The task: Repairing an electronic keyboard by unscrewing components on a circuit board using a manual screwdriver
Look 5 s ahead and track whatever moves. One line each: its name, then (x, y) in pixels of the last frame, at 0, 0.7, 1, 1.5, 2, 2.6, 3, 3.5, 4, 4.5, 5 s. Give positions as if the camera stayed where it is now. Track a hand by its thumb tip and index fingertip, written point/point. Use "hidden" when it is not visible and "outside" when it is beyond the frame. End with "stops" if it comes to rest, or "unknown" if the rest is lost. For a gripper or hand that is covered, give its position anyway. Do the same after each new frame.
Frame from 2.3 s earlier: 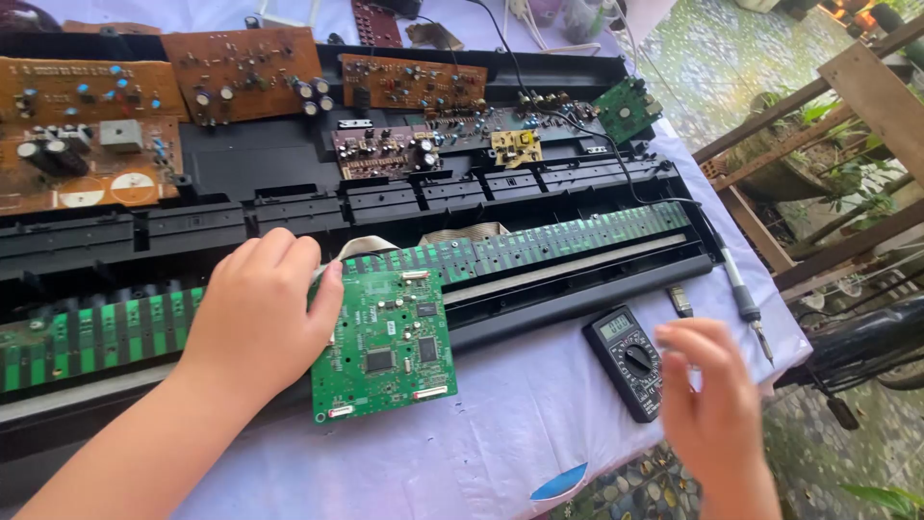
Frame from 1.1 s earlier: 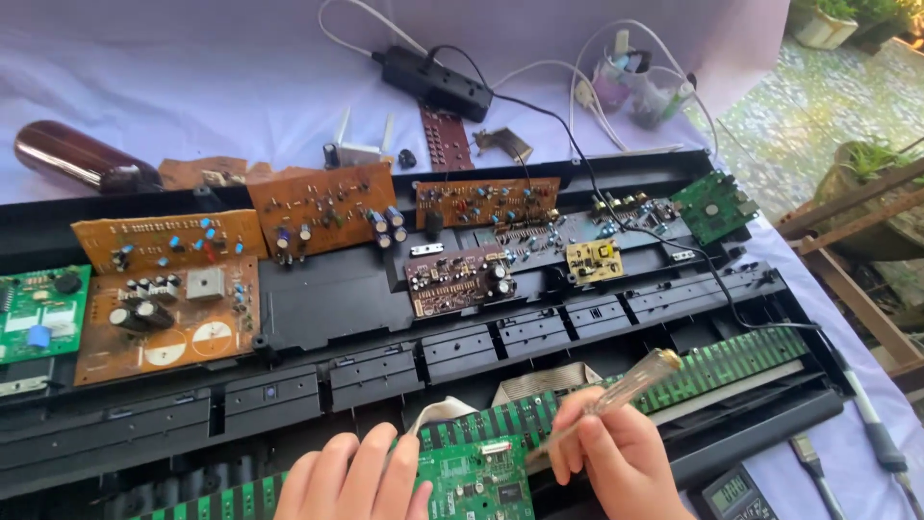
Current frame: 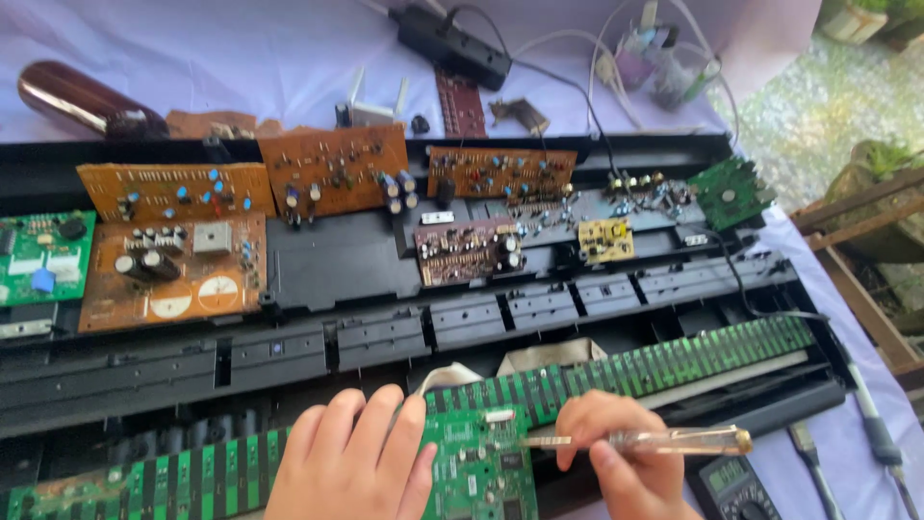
clear-handled tester screwdriver: (635, 441) (594, 466) (608, 457) (587, 469) (589, 458) (593, 460) (590, 460) (590, 460) (590, 463) (586, 466) (582, 474)
left hand: (430, 446)/(415, 400) (426, 444)/(413, 403) (428, 444)/(416, 403) (428, 446)/(414, 403) (428, 446)/(414, 403) (399, 447)/(416, 401) (393, 444)/(415, 405) (394, 437)/(418, 404) (390, 438)/(415, 403) (385, 442)/(434, 430) (388, 436)/(433, 429)
right hand: (598, 446)/(576, 442) (550, 462)/(525, 448) (574, 445)/(546, 439) (551, 454)/(534, 457) (566, 440)/(558, 449) (571, 440)/(564, 453) (567, 440)/(564, 455) (570, 441)/(567, 454) (570, 442)/(567, 455) (563, 457)/(549, 459) (556, 469)/(542, 468)

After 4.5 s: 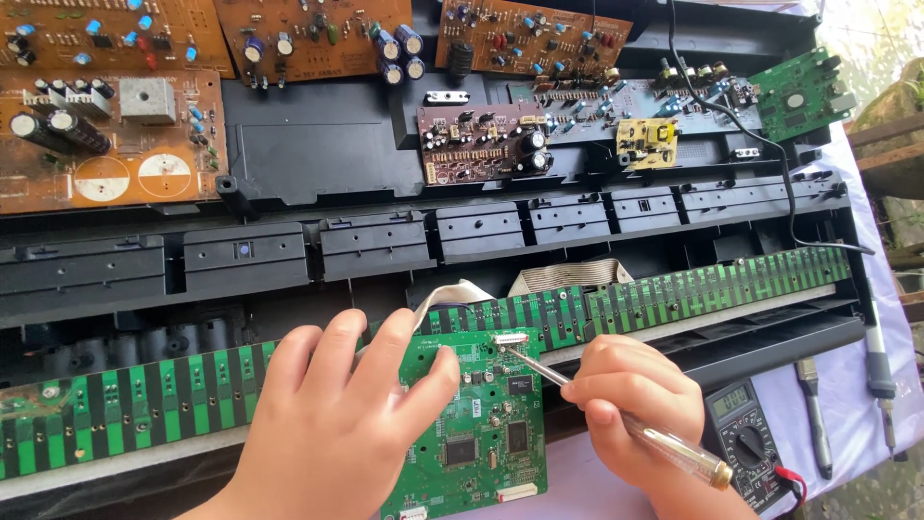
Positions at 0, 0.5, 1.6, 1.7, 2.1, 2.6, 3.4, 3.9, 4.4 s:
clear-handled tester screwdriver: (618, 412) (616, 423) (618, 418) (617, 420) (623, 424) (619, 432) (619, 434) (619, 432) (624, 426)
right hand: (594, 404)/(570, 397) (589, 419)/(562, 409) (595, 419)/(562, 402) (593, 424)/(560, 407) (598, 428)/(561, 412) (590, 428)/(564, 420) (590, 428)/(567, 423) (588, 429)/(565, 424) (600, 422)/(569, 419)

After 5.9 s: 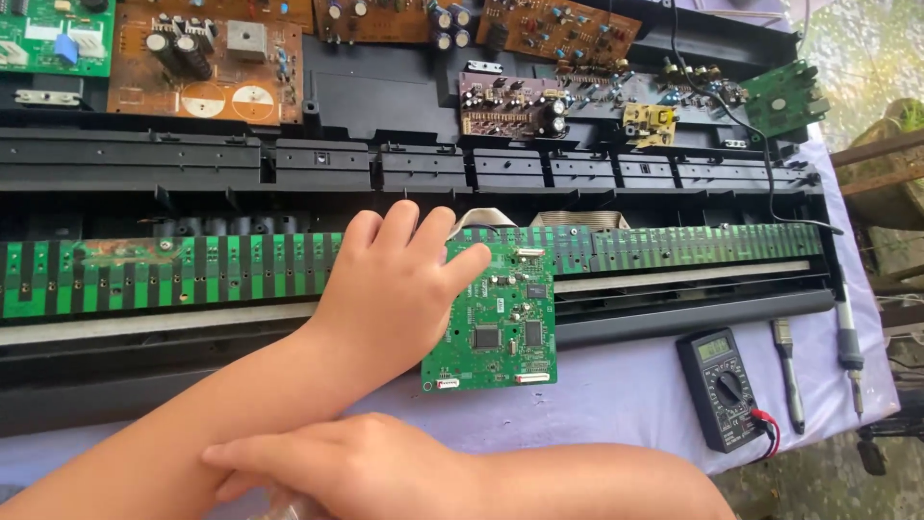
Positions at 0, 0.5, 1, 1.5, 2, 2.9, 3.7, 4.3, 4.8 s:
clear-handled tester screwdriver: hidden hidden (443, 458) (707, 324) (625, 283) (626, 291) (627, 296) (635, 293) (634, 292)
left hand: (418, 273)/(456, 268) (417, 275)/(457, 266) (427, 266)/(459, 272) (426, 269)/(460, 269) (432, 262)/(465, 266) stops

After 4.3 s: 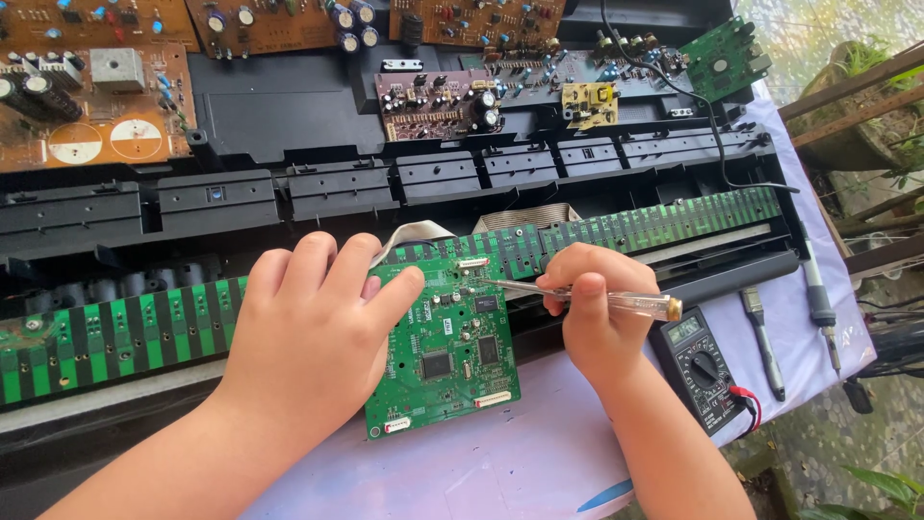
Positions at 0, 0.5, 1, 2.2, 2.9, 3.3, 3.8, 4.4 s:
clear-handled tester screwdriver: (582, 295) (581, 293) (579, 296) (585, 297) (576, 309) (581, 303) (583, 304) (590, 315)
right hand: (588, 281)/(545, 293) (592, 277)/(547, 292) (588, 277)/(546, 294) (588, 279)/(543, 289) (573, 299)/(536, 301) (586, 280)/(543, 293) (595, 282)/(544, 295) (602, 300)/(551, 306)

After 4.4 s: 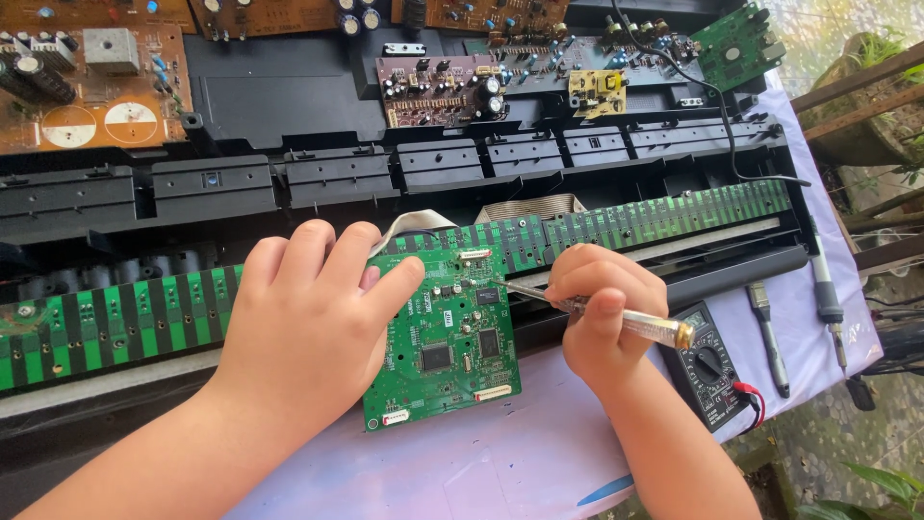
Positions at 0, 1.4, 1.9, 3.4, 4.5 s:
clear-handled tester screwdriver: (595, 309) (567, 303) (565, 312) (578, 290) (530, 368)
right hand: (607, 293)/(555, 299) (577, 274)/(537, 305) (573, 292)/(534, 311) (598, 260)/(547, 285) (514, 382)/(508, 349)

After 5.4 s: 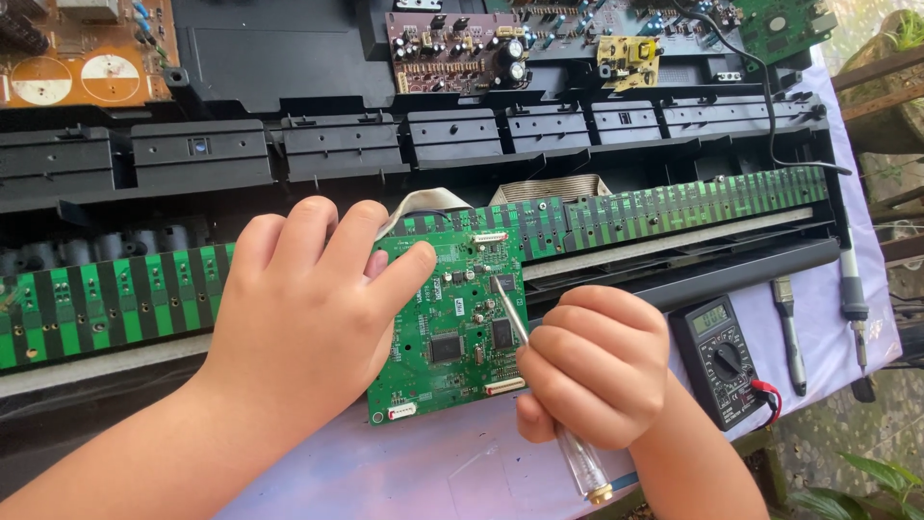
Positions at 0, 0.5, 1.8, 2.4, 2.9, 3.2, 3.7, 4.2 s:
clear-handled tester screwdriver: (547, 387) (544, 383) (546, 378) (537, 384) (567, 328) (587, 296) (576, 325) (573, 317)
left hand: (361, 257)/(400, 264) (364, 256)/(402, 263) (359, 255)/(397, 266) (360, 255)/(399, 266) (358, 255)/(389, 274) stops
right hand: (528, 412)/(532, 363) (525, 405)/(526, 359) (528, 404)/(521, 354) (517, 403)/(515, 358) (561, 318)/(533, 315) (595, 264)/(552, 289) (583, 312)/(541, 315) (579, 304)/(543, 305)

